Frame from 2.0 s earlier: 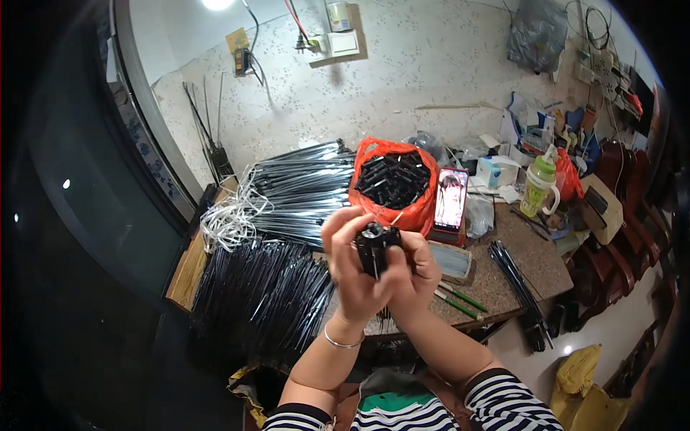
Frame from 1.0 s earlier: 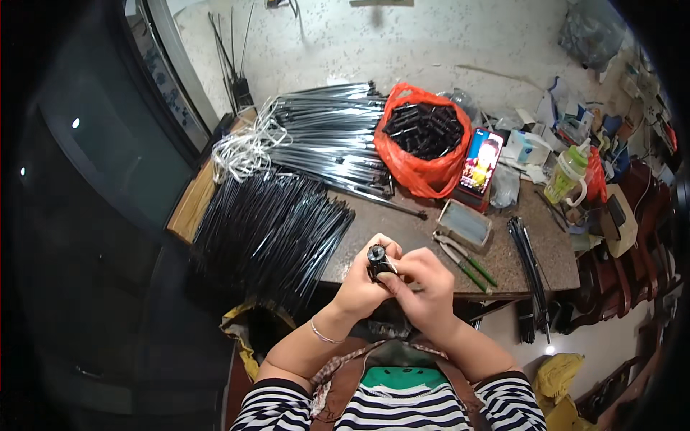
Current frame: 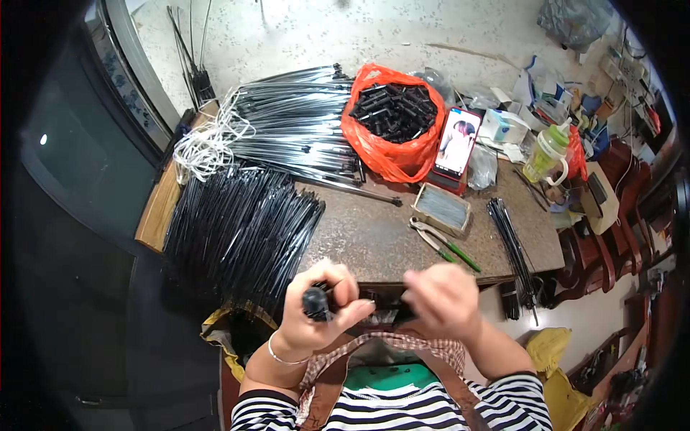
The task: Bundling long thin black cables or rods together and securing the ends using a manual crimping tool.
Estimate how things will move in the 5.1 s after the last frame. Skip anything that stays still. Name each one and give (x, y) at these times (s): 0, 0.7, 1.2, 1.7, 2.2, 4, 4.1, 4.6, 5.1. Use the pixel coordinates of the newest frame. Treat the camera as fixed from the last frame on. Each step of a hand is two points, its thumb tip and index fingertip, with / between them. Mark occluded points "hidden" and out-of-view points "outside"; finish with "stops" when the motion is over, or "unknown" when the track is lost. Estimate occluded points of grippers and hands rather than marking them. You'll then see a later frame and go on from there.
black umbrella rib assembly with metal shaft: (319, 300) (314, 278) (321, 288) (312, 294) (309, 296) (298, 314) (304, 316) (313, 311) (329, 283)
green-handled crimping pliers: (441, 242) (399, 303) (379, 330) (374, 337) (362, 337) (337, 360) (332, 362) (341, 361) (441, 262)
left hand: (378, 316)/(349, 312) (353, 287)/(336, 285) (358, 301)/(341, 293) (354, 317)/(335, 299) (341, 313)/(332, 299) (362, 329)/(333, 309) (363, 329)/(338, 312) (371, 327)/(345, 311) (373, 298)/(366, 273)
right hand: (422, 302)/(424, 283) (436, 350)/(446, 339) (430, 349)/(412, 351) (408, 380)/(392, 364) (405, 379)/(391, 359) (389, 352)/(386, 339) (388, 359)/(383, 345) (396, 358)/(392, 340) (448, 287)/(463, 278)

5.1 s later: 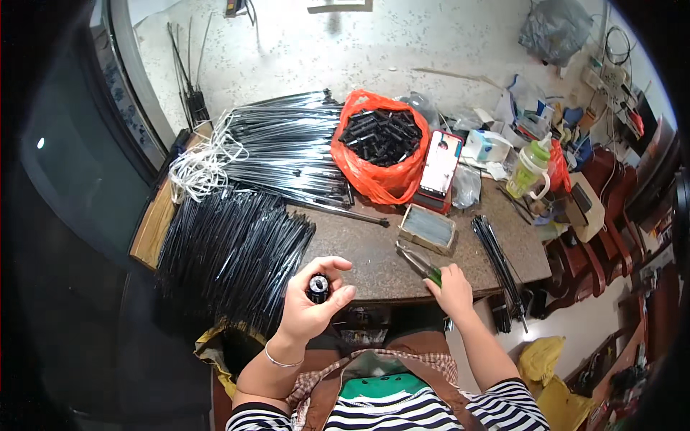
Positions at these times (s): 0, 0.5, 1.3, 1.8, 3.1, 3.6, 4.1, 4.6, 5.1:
black umbrella rib assembly with metal shaft: (318, 289) (343, 234) (392, 224) (447, 219) (402, 248) (384, 244) (387, 240) (394, 233) (394, 229)
green-handled crimping pliers: (422, 266) (446, 274) stops
black plastic umbrella runner: hidden hidden hidden hidden (426, 190) (387, 198) (385, 211) (389, 213) (392, 216)
left hand: (359, 302)/(352, 279) (250, 253)/(258, 253) (403, 226)/(400, 204) (393, 147)/(389, 139) (413, 207)/(393, 140) (399, 237)/(383, 205) (390, 239)/(367, 206) (399, 244)/(387, 223) (394, 248)/(383, 223)
right hand: (433, 293)/(447, 284) (411, 280)/(411, 268) (420, 235)/(425, 211) (450, 240)/(454, 227) (415, 251)/(430, 235) (398, 259)/(411, 244) (403, 253)/(409, 234) (412, 246)/(415, 230) (412, 243)/(416, 230)

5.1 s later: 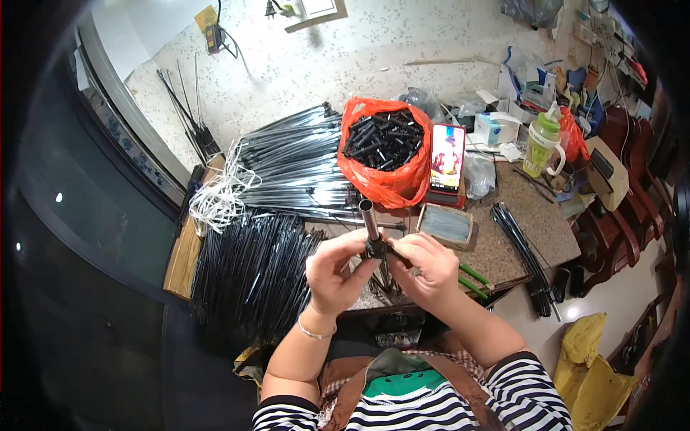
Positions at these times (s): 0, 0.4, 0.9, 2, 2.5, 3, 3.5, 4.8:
black umbrella rib assembly with metal shaft: (378, 259) (371, 263) (370, 273) (381, 259) (392, 286) (375, 298) (372, 287) (353, 286)
black plastic umbrella runner: (375, 247) (364, 247) (359, 254) (376, 245) (401, 267) (382, 279) (373, 270) (349, 280)
left hand: (382, 275)/(366, 256) (373, 275)/(353, 257) (370, 279)/(352, 265) (391, 274)/(376, 263) (386, 293)/(388, 285) (373, 301)/(369, 290) (375, 293)/(381, 266) (388, 306)/(377, 288)
right hand: (400, 269)/(399, 258) (393, 273)/(390, 260) (391, 275)/(388, 261) (394, 278)/(397, 245) (407, 289)/(408, 268) (392, 298)/(402, 285) (393, 284)/(392, 271) (375, 298)/(381, 289)

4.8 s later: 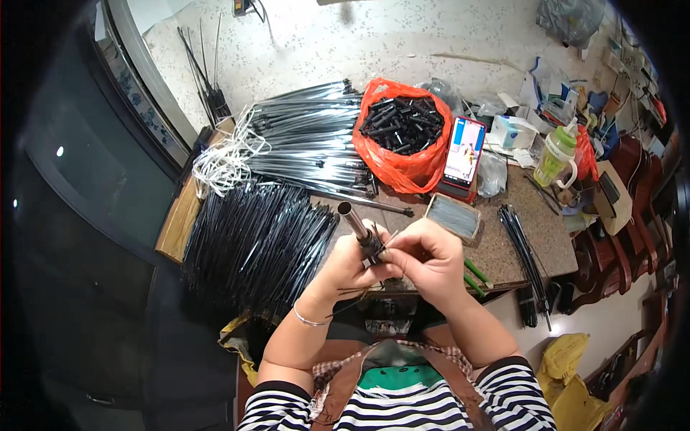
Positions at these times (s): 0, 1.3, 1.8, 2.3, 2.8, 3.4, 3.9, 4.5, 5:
black umbrella rib assembly with metal shaft: (373, 251) (347, 256) (343, 248) (335, 254) (352, 247) (360, 254) (362, 254) (367, 258) (358, 277)
green-handled crimping pliers: (472, 276) (429, 266) (408, 278) (399, 272) (389, 289) (372, 317) (373, 309) (389, 308) (443, 247)
black plastic umbrella runner: (370, 244) (328, 263) (310, 265) (308, 258) (301, 268) (308, 277) (315, 271) (331, 271) (367, 276)
left hand: (408, 278)/(398, 257) (377, 284)/(375, 250) (370, 318)/(350, 238) (337, 288)/(358, 237) (355, 321)/(344, 261) (355, 328)/(351, 279) (371, 295)/(352, 282) (377, 273)/(362, 254) (411, 286)/(397, 262)
right hand: (397, 267)/(405, 258) (449, 312)/(446, 296) (444, 332)/(449, 317) (425, 314)/(427, 285) (423, 334)/(415, 317) (391, 356)/(382, 342) (388, 346)/(384, 337) (410, 333)/(410, 321) (452, 280)/(467, 271)

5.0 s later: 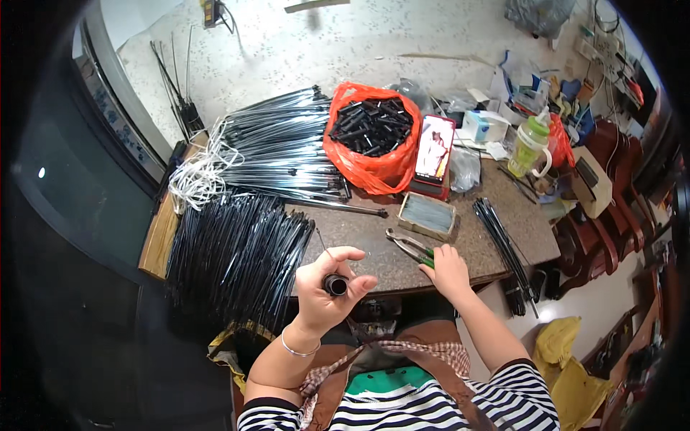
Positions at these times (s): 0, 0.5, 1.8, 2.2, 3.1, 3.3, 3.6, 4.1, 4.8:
black umbrella rib assembly with metal shaft: (335, 286) (416, 278) (493, 252) stops
green-handled crimping pliers: (414, 249) (396, 262) stops
black plastic umbrella runner: (334, 286) (465, 343) hidden hidden hidden hidden hidden hidden hidden
bunch of loose black umbrella ribs: hidden hidden hidden (213, 200) (356, 267) (340, 284) (358, 285) (361, 261) (376, 277)
left hand: (379, 292)/(364, 269) (444, 348)/(457, 329) (263, 272)/(257, 268) (261, 222)/(267, 233) (375, 351)/(375, 358) (367, 350)/(370, 361) (393, 381)/(390, 380) (347, 297)/(367, 309) (402, 343)/(407, 335)
right hand: (428, 280)/(443, 269) (412, 255)/(387, 262) (425, 277)/(418, 266) (438, 280)/(431, 269) (353, 240)/(371, 216) (372, 302)/(372, 304) (392, 319)/(388, 335) (407, 341)/(400, 355) (363, 258)/(362, 265)

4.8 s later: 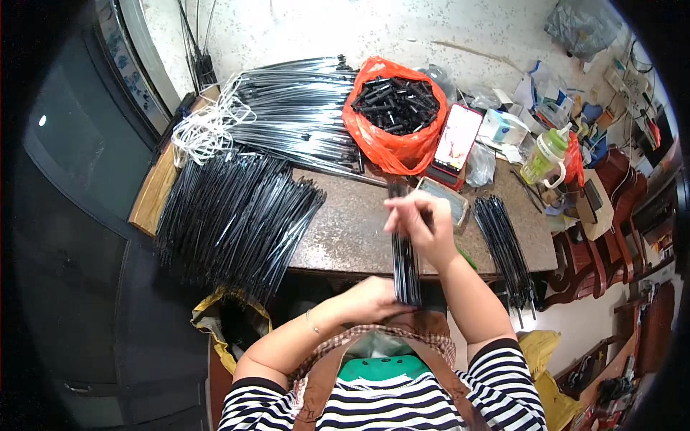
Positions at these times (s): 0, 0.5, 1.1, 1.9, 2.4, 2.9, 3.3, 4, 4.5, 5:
bunch of loose black umbrella ribs: (404, 248) (386, 229) (375, 222) (407, 227) (378, 218) (386, 221) (398, 222) (362, 223) (362, 226) (376, 221)
left hand: (417, 323)/(422, 316) (399, 267)/(401, 255) (384, 258)/(399, 234) (355, 251)/(370, 241) (388, 254)/(399, 238) (387, 262)/(402, 244) (360, 255)/(372, 248) (376, 247)/(393, 232) (381, 233)/(387, 225) (398, 245)/(406, 236)
right hand: (401, 225)/(395, 232) (408, 200)/(403, 210) (396, 258)/(399, 265) (418, 266)/(418, 270) (383, 262)/(388, 266) (391, 264)/(392, 267) (406, 266)/(404, 272) (403, 261)/(411, 230) (392, 245)/(401, 224) (395, 231)/(380, 203)

